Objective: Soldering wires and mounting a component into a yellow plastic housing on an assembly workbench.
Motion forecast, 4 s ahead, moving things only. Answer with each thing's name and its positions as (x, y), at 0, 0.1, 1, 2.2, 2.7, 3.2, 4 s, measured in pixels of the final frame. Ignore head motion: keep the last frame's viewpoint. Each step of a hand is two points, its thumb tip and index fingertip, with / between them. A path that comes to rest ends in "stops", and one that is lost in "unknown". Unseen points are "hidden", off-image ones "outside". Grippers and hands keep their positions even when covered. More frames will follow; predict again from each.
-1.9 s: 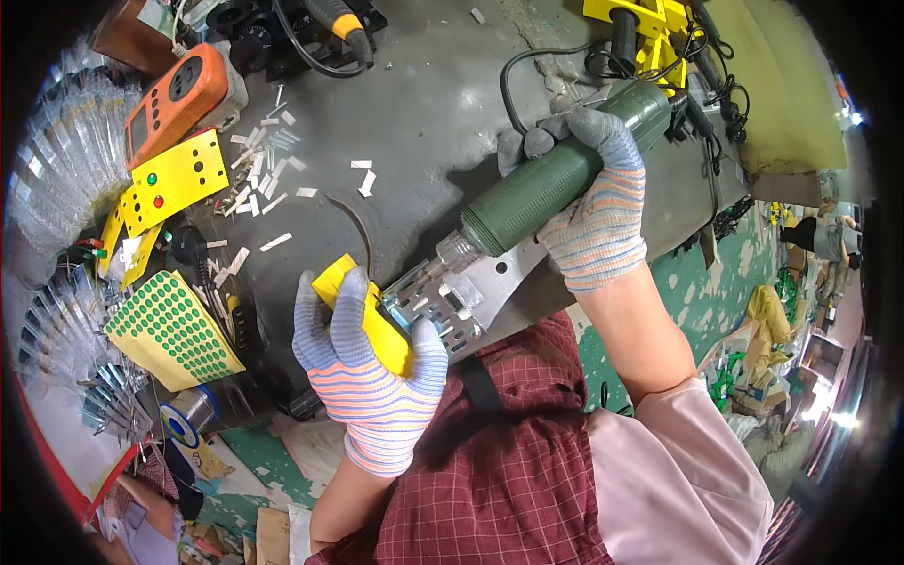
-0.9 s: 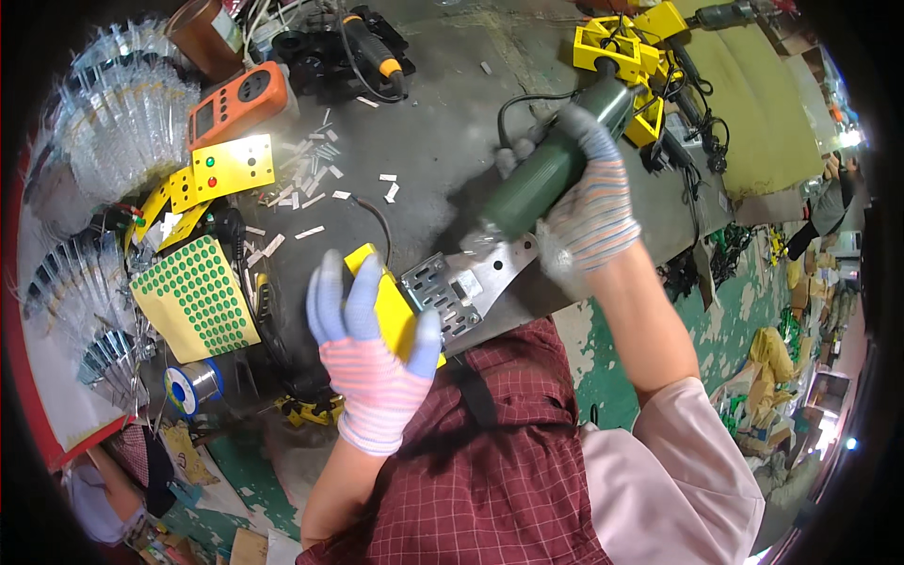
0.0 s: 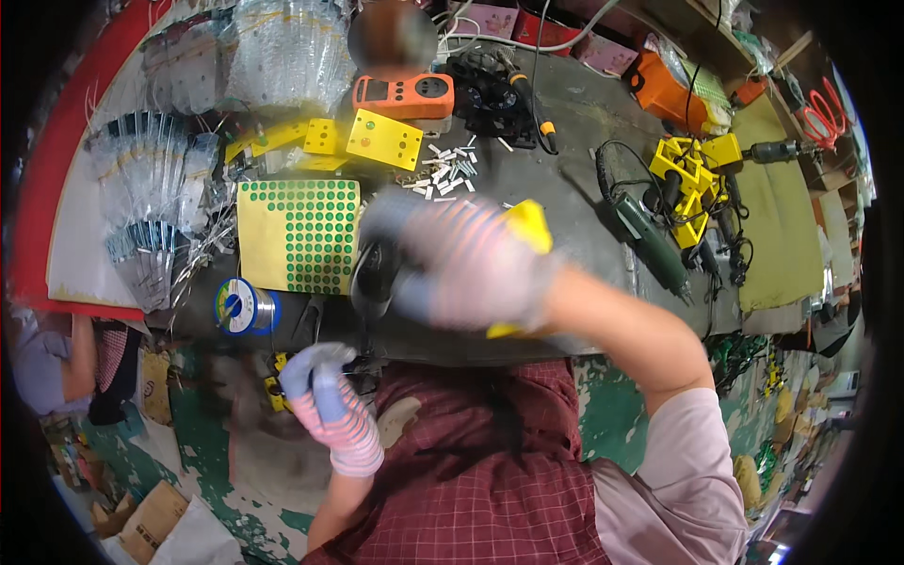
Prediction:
yellow housing with metal plate and black handle: (525, 268) (525, 268) (507, 321) (515, 313) (522, 294) stops
black power cord with plug: (374, 275) (521, 97) (571, 270) (556, 220) (542, 198) (560, 211) (588, 234)
yellow cover plate with indicator lights and wires: (384, 140) (384, 140) (384, 140) (384, 140) (384, 140) (366, 141) (444, 289)
left hand: (330, 366)/(323, 352) (395, 326)/(391, 310) (463, 373)/(464, 308) (511, 346)/(515, 332) (542, 358)/(557, 338) (489, 385)/(488, 372) (462, 319)/(462, 307)
right hand: (399, 273)/(373, 233) (487, 132)/(477, 97) (619, 301)/(626, 279) (564, 237)/(566, 219) (546, 224)/(542, 192) (401, 142)/(387, 135) (472, 368)/(470, 361)

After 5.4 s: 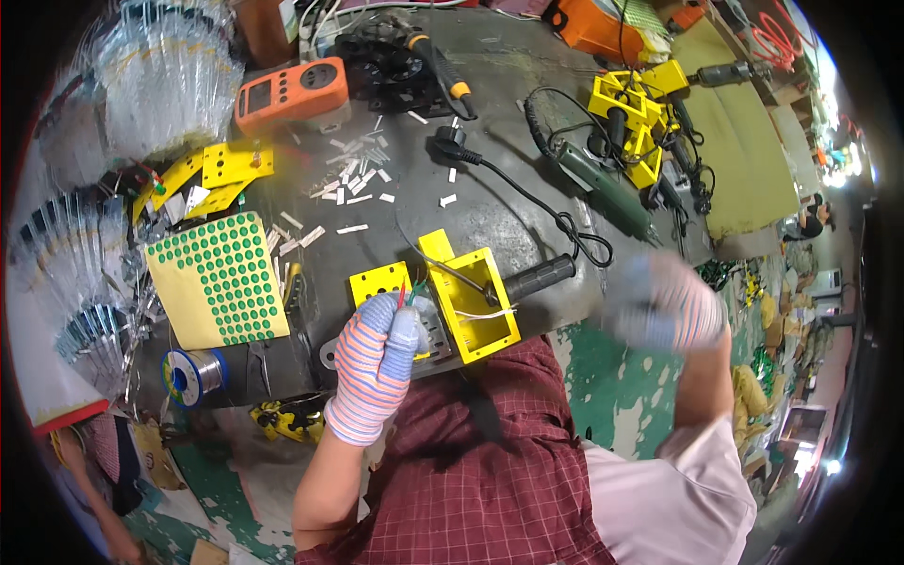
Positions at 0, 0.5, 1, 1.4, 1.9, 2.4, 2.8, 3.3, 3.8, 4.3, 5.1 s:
left hand: (405, 313)/(412, 315) (399, 323)/(392, 290) (385, 313)/(392, 290) (389, 321)/(380, 289) (378, 298)/(370, 284) (335, 301)/(285, 279) (403, 344)/(381, 325) (378, 332)/(333, 305) (408, 371)/(399, 364) (376, 332)/(372, 315) (371, 318)/(375, 303)
right hand: (611, 331)/(604, 317) (413, 317)/(409, 290) (414, 338)/(414, 329) (394, 318)/(394, 302) (428, 338)/(426, 325) (432, 330)/(427, 319) (424, 330)/(420, 314) (420, 315)/(422, 300) (400, 319)/(406, 303) (407, 332)/(396, 315) (396, 326)/(394, 319)

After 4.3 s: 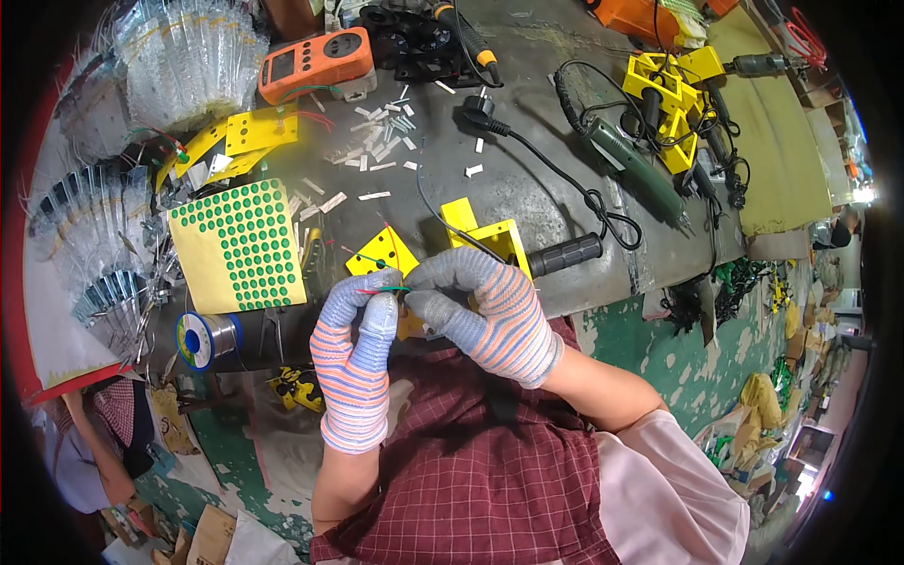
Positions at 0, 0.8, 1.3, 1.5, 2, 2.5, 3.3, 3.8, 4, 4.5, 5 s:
yellow cover plate with indicator lights and wires: (386, 266) (384, 253) (382, 253) (389, 255) (395, 264) (396, 266) (401, 264) (402, 261) (417, 258) stops
left hand: (389, 301)/(387, 284) (384, 286)/(389, 272) (404, 295)/(402, 285) (407, 295)/(408, 282) (398, 282)/(400, 266) (472, 296)/(476, 284) (481, 295)/(482, 281) (500, 310)/(496, 287) (487, 298)/(493, 290) (483, 299)/(484, 285) (481, 299)/(478, 284)
right hand: (421, 303)/(411, 285) (409, 296)/(408, 289) (449, 288)/(423, 271) (461, 278)/(447, 260) (501, 306)/(504, 281) (519, 310)/(526, 291) (531, 285)/(529, 259) (524, 299)/(519, 279) (524, 313)/(510, 286) (519, 292)/(512, 274) (516, 275)/(509, 257)

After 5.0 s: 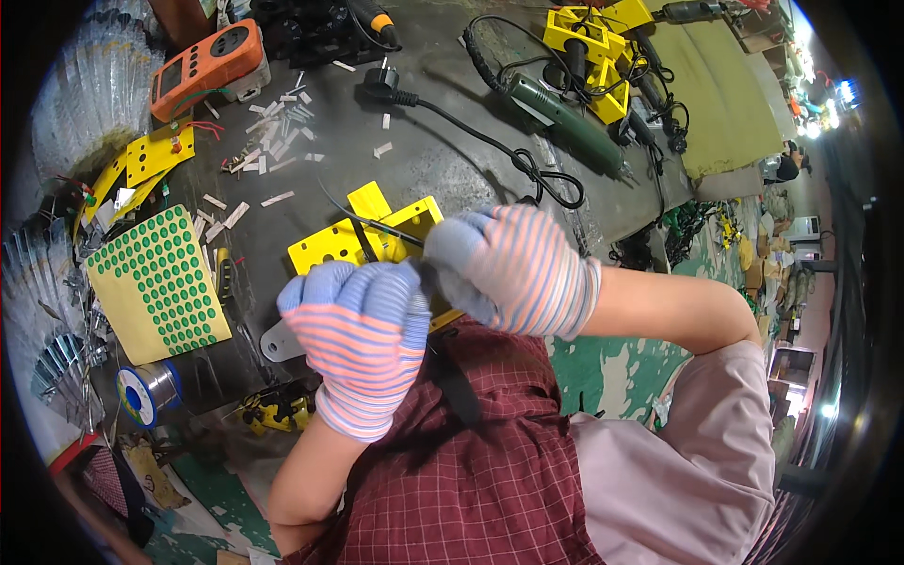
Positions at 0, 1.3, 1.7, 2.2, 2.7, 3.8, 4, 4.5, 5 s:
yellow cover plate with indicator lights and wires: (331, 257) (328, 259) (331, 257) (328, 256) (328, 255) (328, 259) (329, 261) (350, 278) (350, 278)
left hand: (412, 293)/(405, 277) (422, 285)/(416, 265) (418, 283)/(411, 269) (418, 284)/(411, 270) (423, 287)/(410, 270) (417, 301)/(401, 284) (413, 308)/(404, 286) (345, 307)/(311, 276) (312, 208)/(311, 191)
right hand: (446, 259)/(435, 240) (342, 131)/(342, 115) (474, 256)/(461, 235) (457, 266)/(450, 252) (457, 273)/(441, 255) (440, 290)/(437, 266) (442, 291)/(439, 268) (336, 212)/(337, 201) (360, 211)/(347, 216)

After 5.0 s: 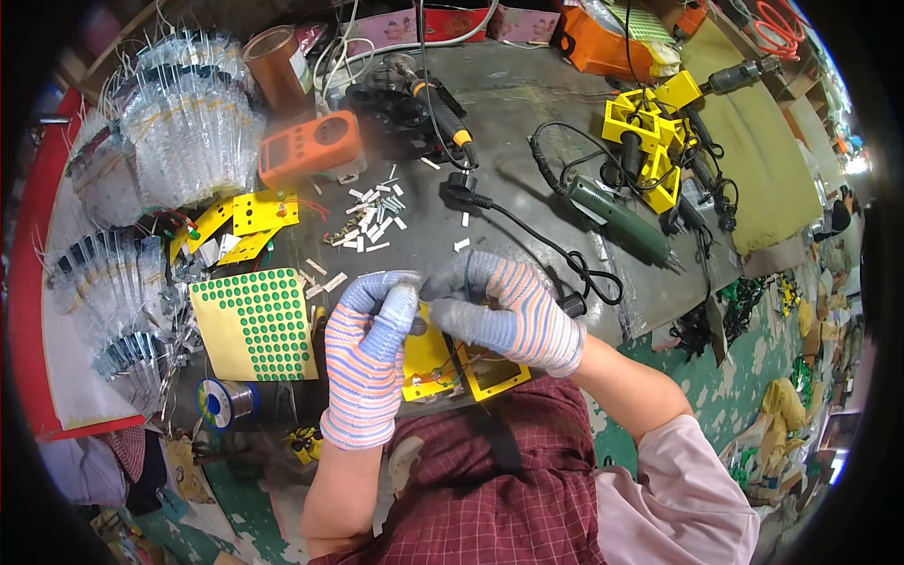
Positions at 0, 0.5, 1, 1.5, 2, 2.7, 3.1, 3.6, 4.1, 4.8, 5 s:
small white insulating sleeve: hidden hidden hidden (315, 291) (442, 326) (445, 337) (443, 336) (443, 334) (464, 330) (486, 306) (480, 307)
left hand: (406, 296)/(405, 281) (412, 301)/(404, 272) (426, 307)/(434, 295) (313, 272)/(312, 261) (429, 339)/(408, 330) (437, 350)/(428, 348) (435, 352)/(430, 351) (436, 349)/(432, 348) (452, 355)/(456, 347) (458, 310)/(455, 298) (443, 311)/(433, 301)
right hand: (442, 303)/(431, 303) (447, 295)/(435, 292) (462, 308)/(459, 301) (497, 298)/(488, 287) (492, 335)/(491, 325) (480, 341)/(489, 329) (478, 341)/(486, 329) (479, 339)/(481, 329) (491, 327)/(489, 316) (489, 321)/(487, 305) (494, 321)/(490, 308)

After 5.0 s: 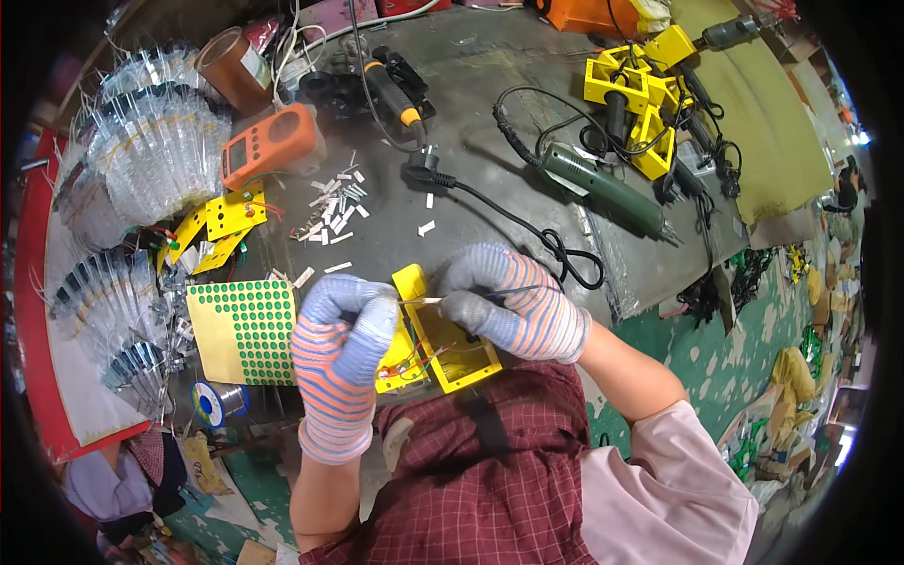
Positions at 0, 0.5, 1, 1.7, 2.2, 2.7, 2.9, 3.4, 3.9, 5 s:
left hand: (386, 309)/(376, 299) (316, 279)/(309, 263) (414, 285)/(412, 273) (360, 334)/(360, 320) (438, 352)/(431, 341) (414, 337)/(418, 328) (384, 321)/(374, 307) (428, 370)/(420, 344) (416, 322)/(419, 311) (431, 326)/(432, 316)
right hand: (444, 316)/(443, 301) (458, 288)/(446, 293) (450, 310)/(445, 304) (516, 244)/(499, 240) (483, 269)/(474, 261) (490, 358)/(479, 335) (485, 358)/(468, 338) (504, 350)/(489, 327) (483, 322)/(472, 302) (466, 313)/(447, 285)

